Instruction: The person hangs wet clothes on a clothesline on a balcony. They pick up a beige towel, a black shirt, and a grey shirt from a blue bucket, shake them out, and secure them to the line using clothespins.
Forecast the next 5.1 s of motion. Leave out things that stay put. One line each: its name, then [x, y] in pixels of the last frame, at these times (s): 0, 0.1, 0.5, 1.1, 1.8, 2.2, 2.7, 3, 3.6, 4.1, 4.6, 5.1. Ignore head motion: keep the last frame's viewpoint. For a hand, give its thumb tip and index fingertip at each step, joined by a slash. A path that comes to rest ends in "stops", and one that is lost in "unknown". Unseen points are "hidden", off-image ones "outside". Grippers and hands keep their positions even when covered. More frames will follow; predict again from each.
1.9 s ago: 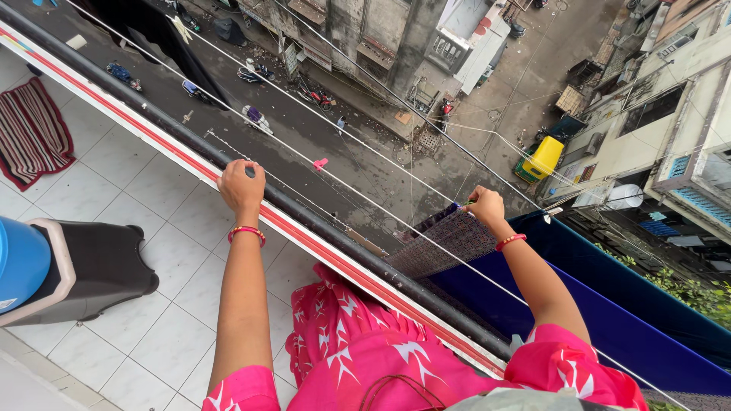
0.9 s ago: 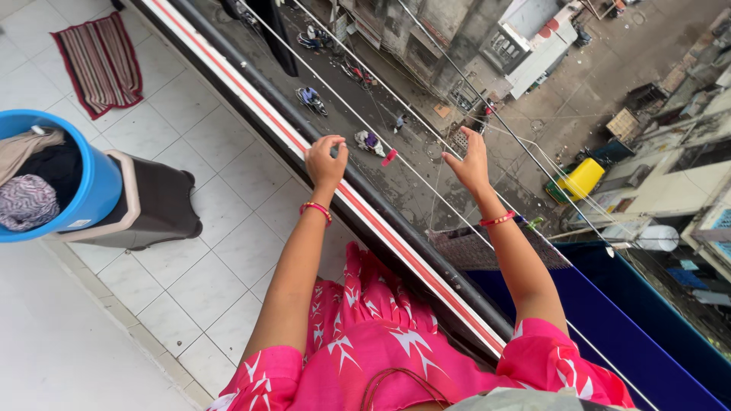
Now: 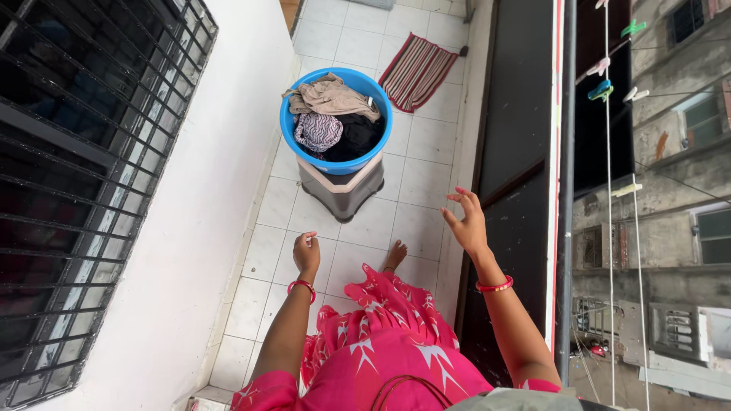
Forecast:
beige drawstring pants: [333, 98] [333, 98] [333, 98] [337, 92] [397, 29] [475, 8] [477, 33] outside outside outside outside outside
left hand: [313, 234]/[315, 229] [311, 235]/[312, 230] [326, 208]/[325, 204] [312, 85]/[311, 90] [431, 56]/[426, 41] [409, 60]/[380, 27] [427, 32]/[413, 31] outside outside outside outside outside
right hand: [442, 210]/[449, 198] [438, 201]/[443, 189] [407, 177]/[408, 169] [452, 127]/[453, 125] [407, 65]/[413, 57] [493, 14]/outside [551, 30]/[548, 24] outside outside outside outside outside

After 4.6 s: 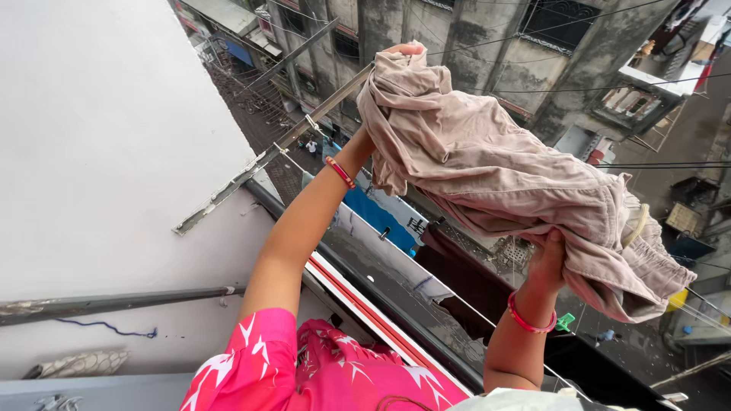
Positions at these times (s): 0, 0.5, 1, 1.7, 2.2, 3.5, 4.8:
beige drawstring pants: [503, 177] [502, 167] [497, 173] [442, 199] [463, 217] [488, 225] [450, 280]
left hand: [424, 83]/[410, 45] [476, 128]/[479, 111] [499, 139]/[499, 141] [427, 136]/[431, 134] [450, 197]/[429, 179] [432, 184]/[430, 183] [420, 256]/[426, 253]
right hand: [555, 231]/[575, 211] [504, 151]/[519, 146] [466, 183]/[492, 168] [504, 207]/[505, 208] [488, 189]/[501, 163] [583, 235]/[582, 206] [423, 291]/[438, 281]

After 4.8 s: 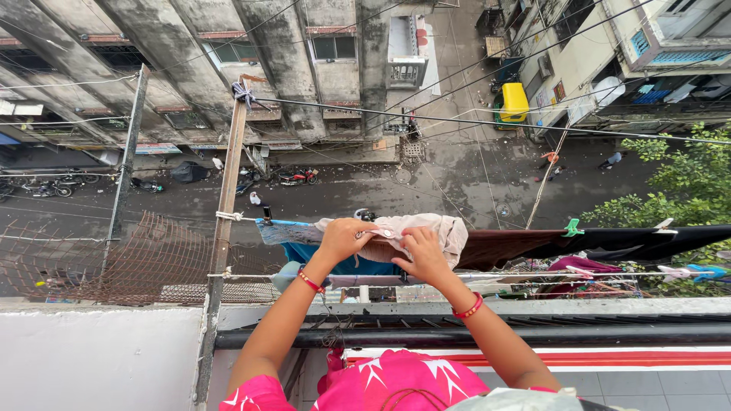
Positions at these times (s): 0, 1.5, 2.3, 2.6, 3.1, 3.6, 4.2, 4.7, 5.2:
beige drawstring pants: [411, 236] [427, 234] [429, 233] [428, 233] [409, 223] [409, 233] [402, 233] [405, 226] [414, 219]
dark grey clothespin: hidden hidden hidden hidden [345, 200] [350, 211] [351, 211] [361, 194] [389, 165]
left hand: [374, 233]/[376, 227] [386, 232]/[384, 234] [387, 225]/[385, 229] [387, 220]/[388, 223] [365, 194]/[363, 194] [369, 206]/[365, 206] [371, 205]/[368, 204] [382, 191]/[379, 189] [411, 167]/[410, 161]
right hand: [395, 260]/[403, 244] [396, 248]/[392, 244] [394, 239]/[387, 235] [390, 239]/[383, 235] [396, 235]/[395, 230] [383, 219]/[382, 218] [390, 210]/[389, 212] [393, 196]/[395, 200] [393, 189]/[393, 180]

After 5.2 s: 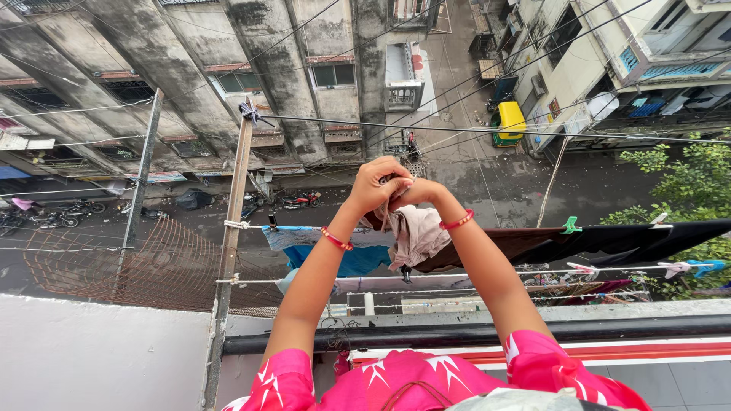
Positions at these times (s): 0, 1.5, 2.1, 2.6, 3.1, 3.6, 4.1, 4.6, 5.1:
beige drawstring pants: [413, 232] [415, 130] [396, 73] [385, 145] [379, 213] [380, 188] [387, 186] [373, 183] [370, 171]
left hand: [407, 180]/[405, 175] [318, 96]/[313, 78] [303, 2]/outside [329, 144]/[322, 104] [325, 191]/[305, 182] [330, 199]/[324, 198] [343, 198]/[332, 191] [328, 197]/[324, 198] [311, 132]/[314, 130]
right hand: [392, 204]/[391, 196] [532, 87]/[528, 77] [526, 23]/[532, 18] [444, 147]/[451, 125] [439, 166]/[445, 162] [358, 212]/[362, 195] [364, 210]/[360, 201] [364, 200]/[361, 199] [381, 123]/[378, 126]

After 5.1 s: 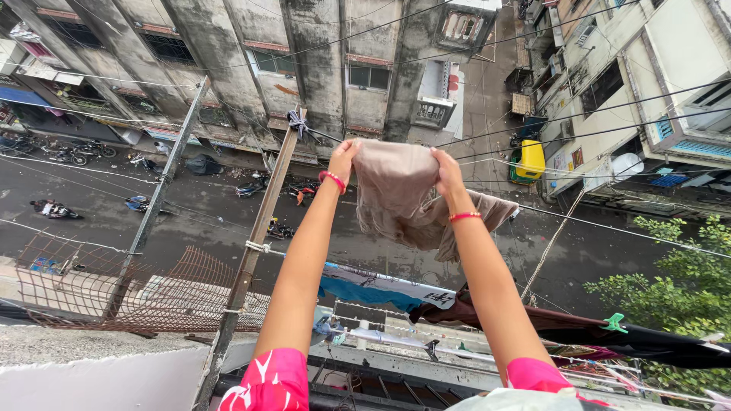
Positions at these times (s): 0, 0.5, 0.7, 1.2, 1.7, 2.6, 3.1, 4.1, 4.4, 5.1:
beige drawstring pants: [411, 194] [397, 190] [394, 199] [401, 212] [404, 212] [394, 211] [394, 211] [394, 211] [394, 211] [390, 190]
dark grey clothespin: hidden hidden hidden hidden hidden hidden [366, 248] [330, 216] [326, 177] hidden
pink clothespin: hidden hidden hidden [611, 402] [611, 402] [611, 401] [611, 400] [463, 293] [389, 211] [386, 150]
left hand: [360, 140]/[363, 138] [330, 137]/[329, 139] [329, 151]/[325, 149] [328, 175]/[337, 147] [344, 195]/[346, 177] [375, 241]/[378, 231] [374, 251]/[375, 243] [339, 218]/[338, 211] [333, 178]/[330, 172] [332, 143]/[329, 133]
right hand: [435, 147]/[430, 149] [398, 159]/[400, 159] [398, 179]/[411, 168] [408, 208]/[411, 188] [413, 390]/[417, 339] [551, 345]/[581, 334] [592, 371]/[605, 350] [458, 256]/[471, 239] [393, 197]/[400, 192] [396, 146]/[393, 154]

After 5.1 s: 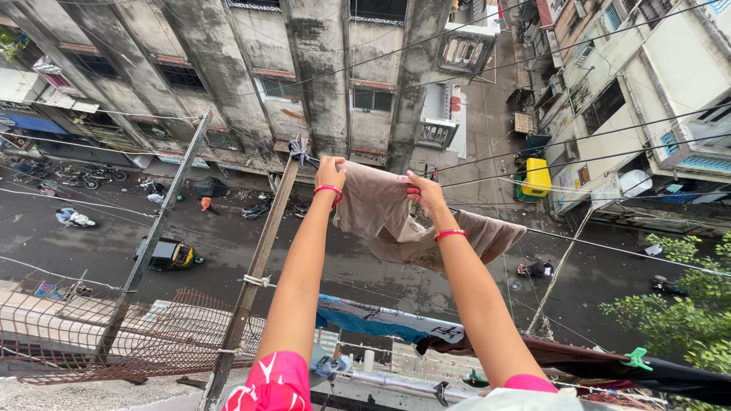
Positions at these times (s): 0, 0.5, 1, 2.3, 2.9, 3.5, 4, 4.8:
beige drawstring pants: [405, 217] [400, 232] [401, 227] [345, 203] stops
pink clothespin: [408, 183] [379, 188] [370, 181] [287, 145] stops
left hand: [346, 171]/[343, 161] [346, 180]/[343, 175] [347, 185]/[344, 167] [466, 288]/[462, 275] [373, 310]/[371, 303] [358, 290]/[358, 283] [378, 286]/[378, 279] [476, 299]/[476, 293]
right hand: [409, 173]/[405, 180] [371, 194]/[383, 189] [364, 195]/[378, 162] outside [620, 386]/[627, 396] [629, 368]/[637, 351] [711, 405]/outside outside

